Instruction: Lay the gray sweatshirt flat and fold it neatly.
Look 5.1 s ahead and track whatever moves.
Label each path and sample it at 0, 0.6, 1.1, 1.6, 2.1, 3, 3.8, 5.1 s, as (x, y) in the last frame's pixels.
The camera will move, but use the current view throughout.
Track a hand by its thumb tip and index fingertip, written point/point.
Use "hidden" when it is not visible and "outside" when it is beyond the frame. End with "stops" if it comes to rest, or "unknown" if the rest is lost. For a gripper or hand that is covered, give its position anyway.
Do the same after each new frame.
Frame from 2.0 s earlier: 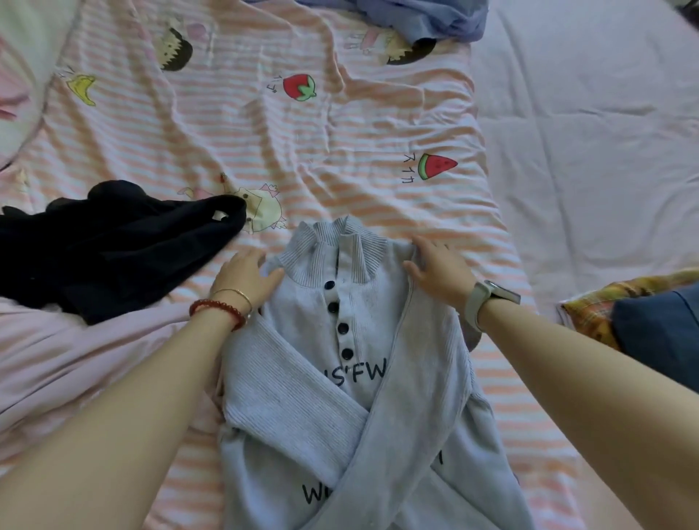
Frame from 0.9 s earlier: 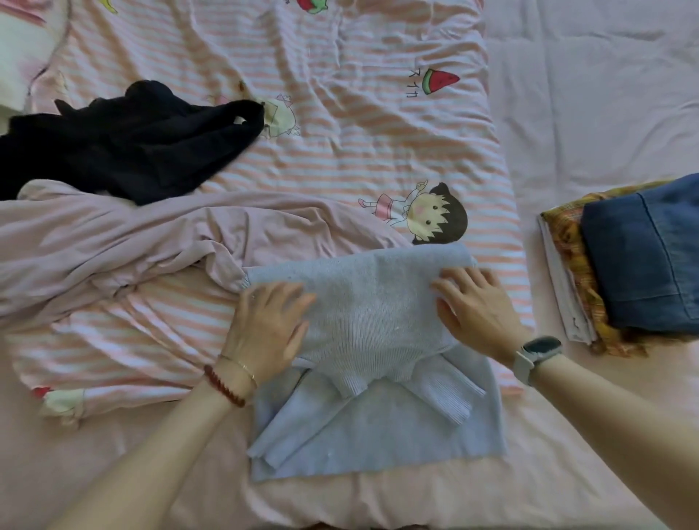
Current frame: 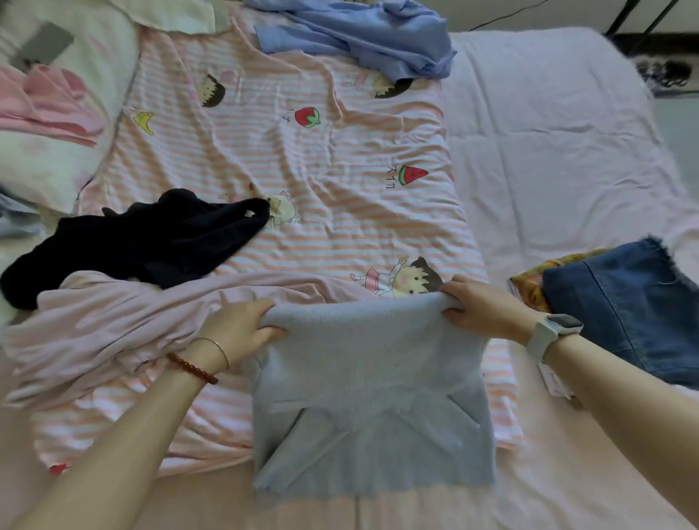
gray sweatshirt: (371, 388) (361, 315) (360, 324) (359, 326) (357, 317) (313, 301) (306, 314) (301, 309)
left hand: (282, 321)/(274, 317) (292, 380)/(297, 346) (316, 298)/(299, 267) (364, 334)/(356, 304) (366, 324)/(361, 294) (261, 284)/(268, 281) (299, 349)/(291, 306) (240, 318)/(241, 305)
right hand: (443, 303)/(438, 293) (447, 375)/(440, 342) (418, 294)/(420, 269) (446, 307)/(456, 308) (414, 294)/(426, 266) (341, 326)/(333, 305) (357, 336)/(352, 335) (303, 313)/(319, 296)

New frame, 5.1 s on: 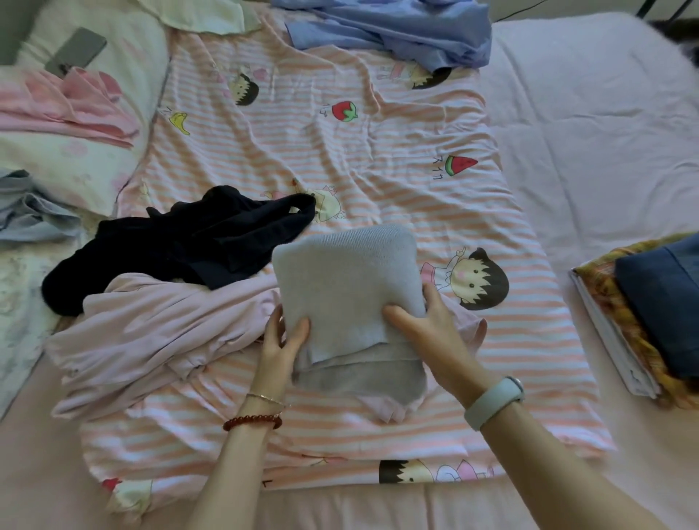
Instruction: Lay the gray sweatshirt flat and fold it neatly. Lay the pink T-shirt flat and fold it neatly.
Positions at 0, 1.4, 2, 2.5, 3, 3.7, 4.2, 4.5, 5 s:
gray sweatshirt: (349, 308) (673, 288) (640, 311) (672, 287) stops
pink T-shirt with red print: (208, 317) (208, 317) (208, 317) (208, 317) (208, 317) (310, 312) (319, 375) (321, 354) (312, 350)
left hand: (306, 316)/(302, 302) outside outside/(694, 273) (632, 413)/(607, 367) (313, 471)/(292, 430) (182, 391)/(178, 370) (251, 476)/(246, 467) (198, 413)/(190, 390) (223, 416)/(219, 412)
right hand: (383, 307)/(396, 289) outside outside outside (410, 447)/(403, 404) (262, 369)/(263, 361) outside/(278, 446) (403, 327)/(416, 307) (310, 348)/(310, 293)

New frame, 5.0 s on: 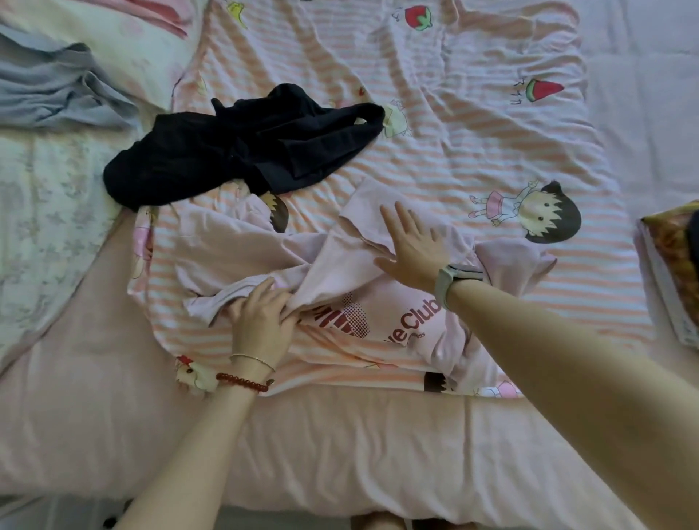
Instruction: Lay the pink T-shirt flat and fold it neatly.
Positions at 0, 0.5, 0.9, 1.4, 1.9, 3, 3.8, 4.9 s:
pink T-shirt with red print: (349, 279) (344, 297) (372, 291) (552, 391) hidden (475, 253) (429, 301) (466, 381)
left hand: (291, 308)/(287, 305) (305, 330)/(284, 306) (274, 276)/(267, 264) outside/(441, 366) unknown
right hand: (376, 258)/(381, 203) (333, 280)/(330, 275) (464, 251)/(463, 251) outside unknown

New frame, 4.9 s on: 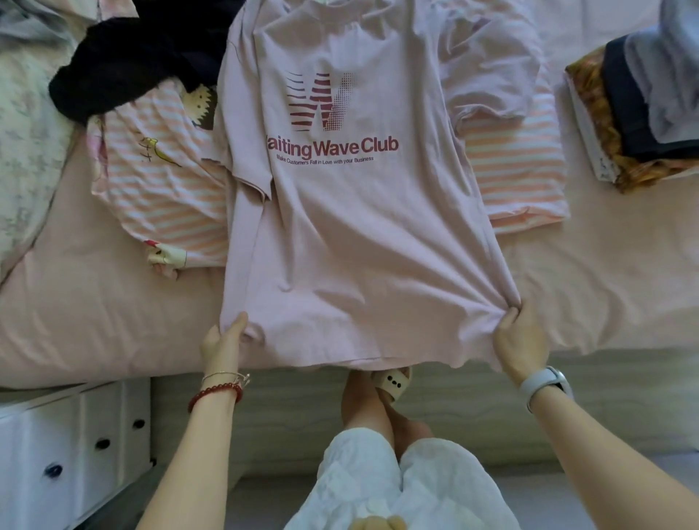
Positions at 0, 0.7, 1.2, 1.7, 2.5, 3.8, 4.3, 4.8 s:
pink T-shirt with red print: (360, 186) (359, 192) (363, 189) (365, 191) (373, 195) (403, 77) (473, 74) (498, 67)
left hand: (245, 316)/(245, 321) (317, 348)/(309, 308) (348, 340)/(347, 311) (370, 352)/(365, 332) (375, 342)/(383, 307) (472, 94)/(472, 60) (506, 19)/(477, 23) (544, 18)/(546, 15)
right hand: (515, 309)/(513, 310) (471, 347)/(461, 310) (489, 332)/(492, 331) (483, 335)/(490, 338) (462, 336)/(450, 300) (534, 69)/(531, 73) (552, 95)/(549, 116) (574, 108)/(582, 102)

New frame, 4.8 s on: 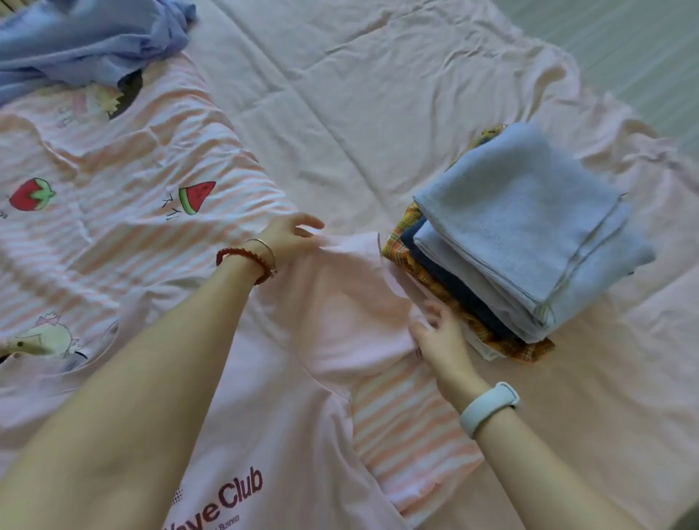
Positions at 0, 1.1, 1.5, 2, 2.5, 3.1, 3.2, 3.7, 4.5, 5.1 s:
pink T-shirt with red print: (268, 437) (279, 435) (226, 480) outside outside outside outside outside outside outside
left hand: (319, 242)/(322, 229) (360, 219)/(366, 200) (292, 248)/(286, 238) (162, 444)/(186, 422) (204, 304)/(194, 333) (181, 369)/(172, 378) (185, 374)/(172, 374) outside outside outside
right hand: (411, 319)/(417, 300) (419, 319)/(418, 324) (397, 337)/(390, 342) (325, 503)/(309, 488) (342, 390)/(334, 391) (333, 432)/(326, 451) (327, 441)/(324, 451) (263, 507)/(260, 459) outside outside

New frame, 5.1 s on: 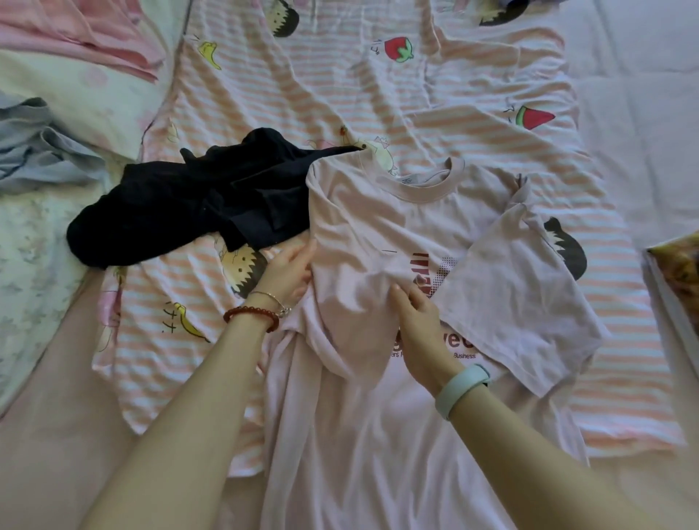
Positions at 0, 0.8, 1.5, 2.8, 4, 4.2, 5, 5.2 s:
pink T-shirt with red print: (410, 366) (374, 334) (342, 318) (412, 348) (426, 316) (430, 316) (442, 445) (432, 450)
left hand: (319, 236)/(324, 246) (200, 272)/(207, 295) (168, 284)/(172, 296) (371, 356)/(364, 351) (360, 173)/(340, 151) (354, 162)/(345, 167) (332, 465)/(354, 460) (314, 522)/(323, 508)
right hand: (388, 288)/(380, 299) (212, 221)/(202, 221) (178, 214)/(177, 204) (430, 248)/(424, 226) (491, 179)/(493, 169) (511, 178)/(514, 176) (602, 452)/(577, 446) (590, 474)/(547, 448)

